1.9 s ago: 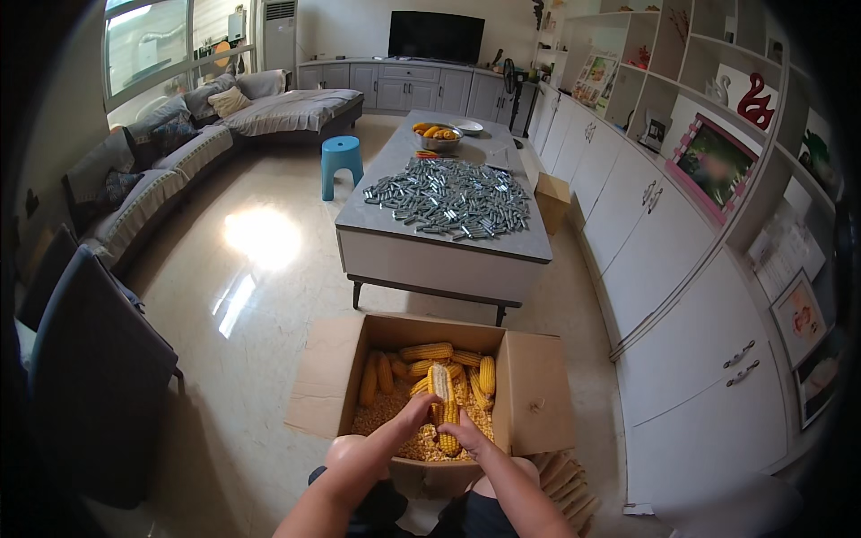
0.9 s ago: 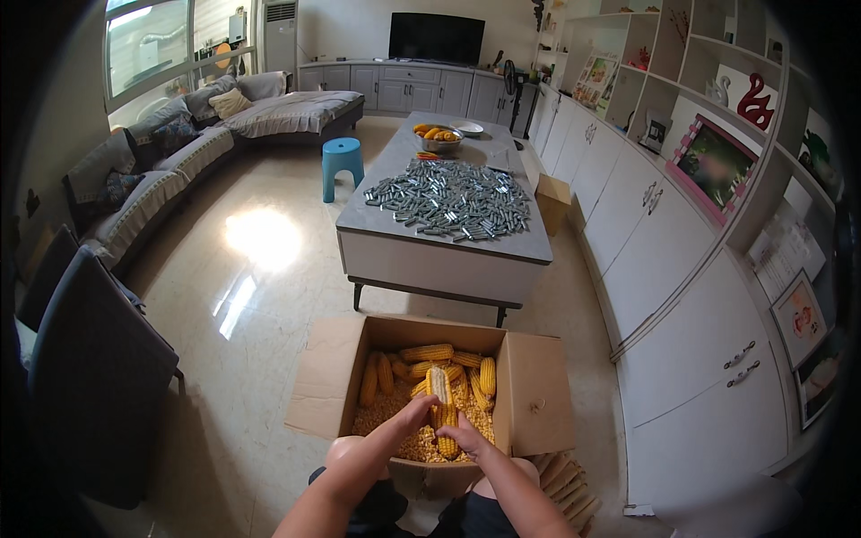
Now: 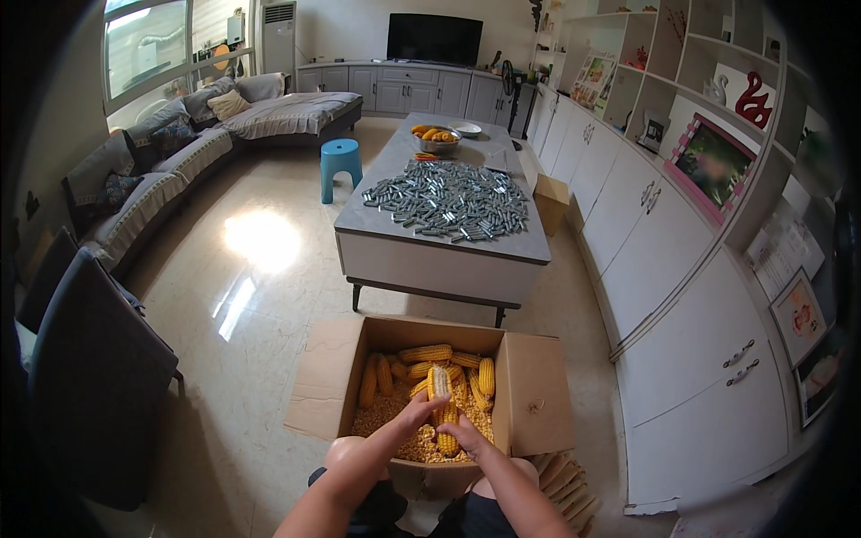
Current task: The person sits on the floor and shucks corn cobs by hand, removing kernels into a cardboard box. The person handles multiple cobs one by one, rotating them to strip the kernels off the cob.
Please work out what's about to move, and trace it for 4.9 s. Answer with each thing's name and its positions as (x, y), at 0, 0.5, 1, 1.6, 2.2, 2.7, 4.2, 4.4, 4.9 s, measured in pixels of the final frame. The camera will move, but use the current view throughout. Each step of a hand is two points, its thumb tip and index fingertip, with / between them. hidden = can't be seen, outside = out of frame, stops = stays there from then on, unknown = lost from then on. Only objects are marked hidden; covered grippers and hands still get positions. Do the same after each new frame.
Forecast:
right hand: (437, 425)/(440, 406) (437, 427)/(442, 409) (439, 429)/(445, 409) (439, 428)/(445, 408) (437, 427)/(452, 402) (430, 427)/(456, 400) (439, 427)/(459, 400) (437, 428)/(457, 401) (439, 424)/(452, 398)

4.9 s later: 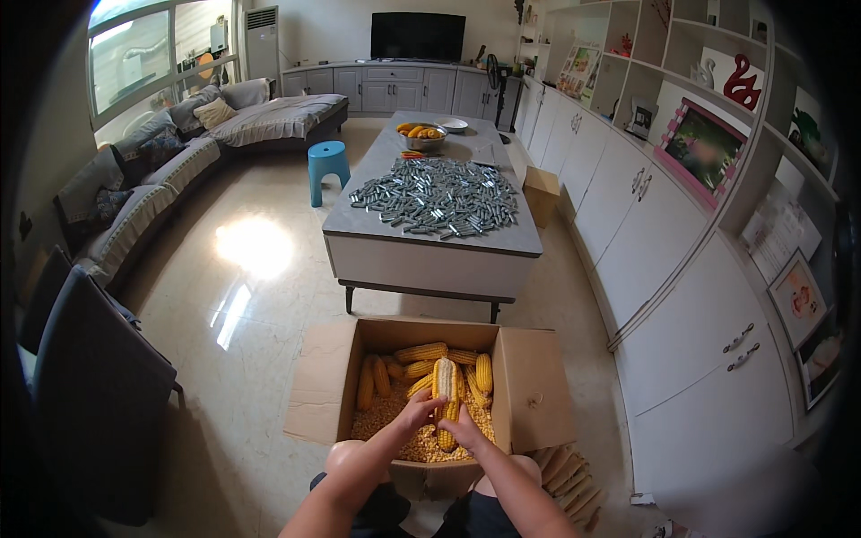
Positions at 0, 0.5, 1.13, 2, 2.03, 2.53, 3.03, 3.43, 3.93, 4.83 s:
right hand: (436, 423)/(448, 396) (432, 427)/(450, 400) (435, 427)/(455, 397) (437, 423)/(448, 401) (438, 422)/(448, 402) (434, 423)/(442, 404) (443, 402)/(439, 397) (450, 396)/(439, 400) (450, 390)/(445, 410) (444, 393)/(435, 402)

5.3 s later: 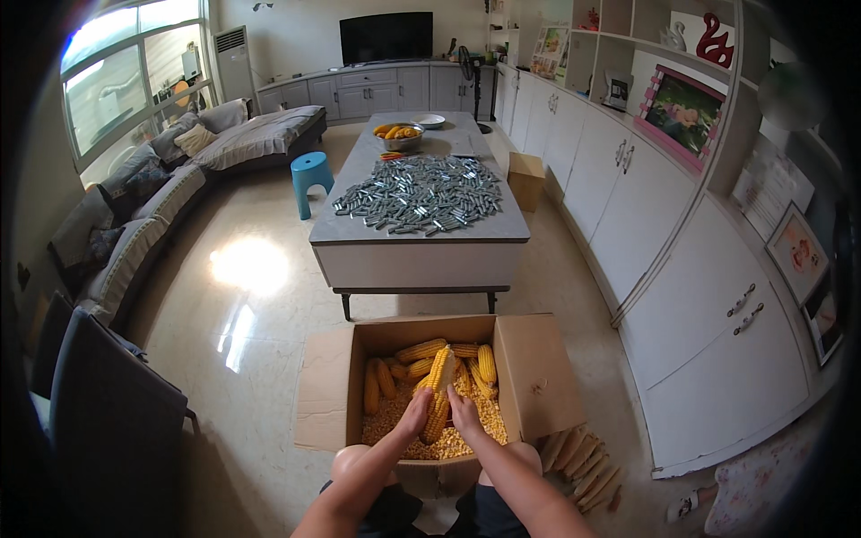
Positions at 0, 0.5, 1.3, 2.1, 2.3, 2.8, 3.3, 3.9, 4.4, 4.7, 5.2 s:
partly shelled corn cob: (437, 394) (437, 388) (433, 389) (437, 396) (433, 394) (439, 398) (461, 409) (449, 406) (460, 387) (440, 374) (411, 372)
left hand: (426, 389)/(438, 391) (433, 391)/(436, 390) (419, 384)/(436, 387) (421, 386)/(441, 394) (418, 385)/(439, 393) (425, 389)/(444, 395) (459, 401)/(465, 404) (455, 400)/(458, 405) (439, 390)/(438, 388) (408, 364)/(412, 364) (395, 360)/(408, 358)
right hand: (447, 388)/(442, 403) (445, 391)/(440, 397) (447, 386)/(440, 407) (447, 386)/(449, 408) (443, 388)/(443, 408) (451, 383)/(450, 399) (472, 387)/(469, 384) (461, 389)/(454, 384) (482, 369)/(477, 365) (473, 373)/(467, 372) (446, 382)/(439, 381)

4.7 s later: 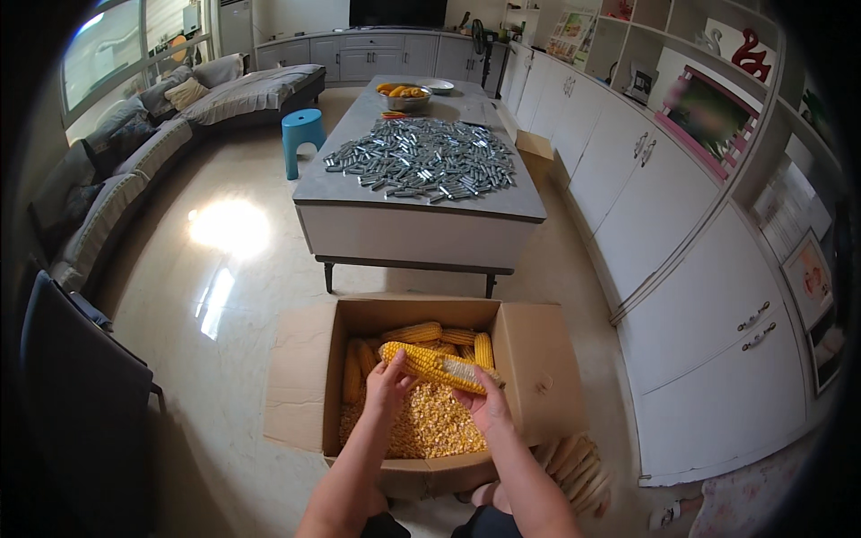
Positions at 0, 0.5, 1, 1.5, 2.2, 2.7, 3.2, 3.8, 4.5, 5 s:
partly shelled corn cob: (439, 369) (403, 363) (428, 383) (419, 385) (417, 387) (415, 386) (420, 387) (415, 389) (440, 399) (445, 400)
left hand: (400, 354)/(405, 354) (385, 348)/(400, 345) (414, 364)/(430, 360) (405, 361)/(425, 368) (404, 360)/(424, 370) (404, 360)/(421, 366) (405, 362)/(423, 368) (401, 359)/(425, 374) (452, 387)/(451, 386) (449, 394)/(447, 378)
right hand: (478, 369)/(469, 367) (447, 379)/(436, 375) (434, 375)/(438, 356) (430, 372)/(427, 357) (431, 379)/(431, 366) (424, 377)/(430, 358) (425, 375)/(433, 354) (442, 370)/(436, 356) (459, 360)/(447, 354) (463, 359)/(453, 353)

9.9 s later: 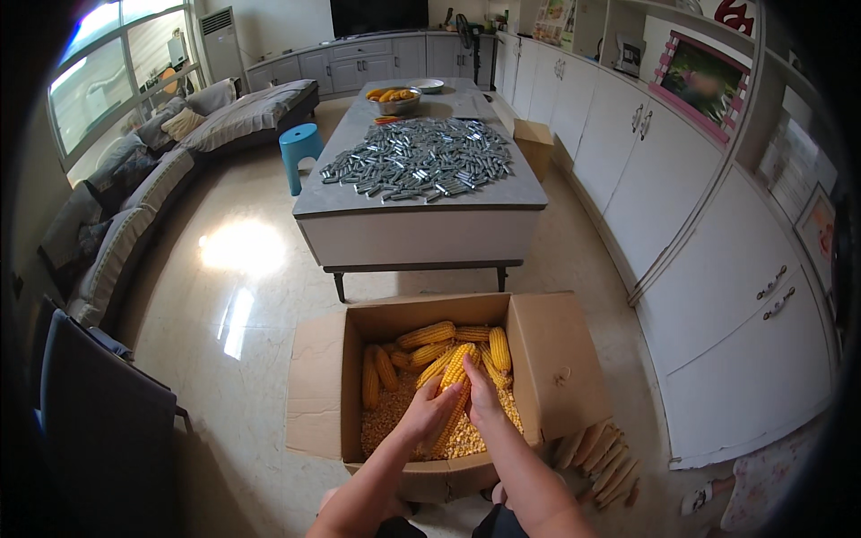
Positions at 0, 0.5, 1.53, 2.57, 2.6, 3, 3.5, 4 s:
partly shelled corn cob: (451, 395) (454, 396) (452, 370) (442, 368) (442, 368) (442, 370) (447, 375) (449, 376)
left hand: (458, 385)/(458, 381) (464, 388)/(459, 373) (446, 377)/(440, 360) (433, 375)/(428, 355) (433, 374)/(429, 354) (434, 369)/(439, 358) (439, 374)/(445, 363) (443, 377)/(449, 363)
right hand: (471, 357)/(459, 356) (472, 357)/(461, 356) (458, 358)/(465, 344) (457, 364)/(460, 350) (458, 363)/(460, 349) (460, 364)/(456, 346) (453, 361)/(462, 340) (457, 360)/(465, 338)

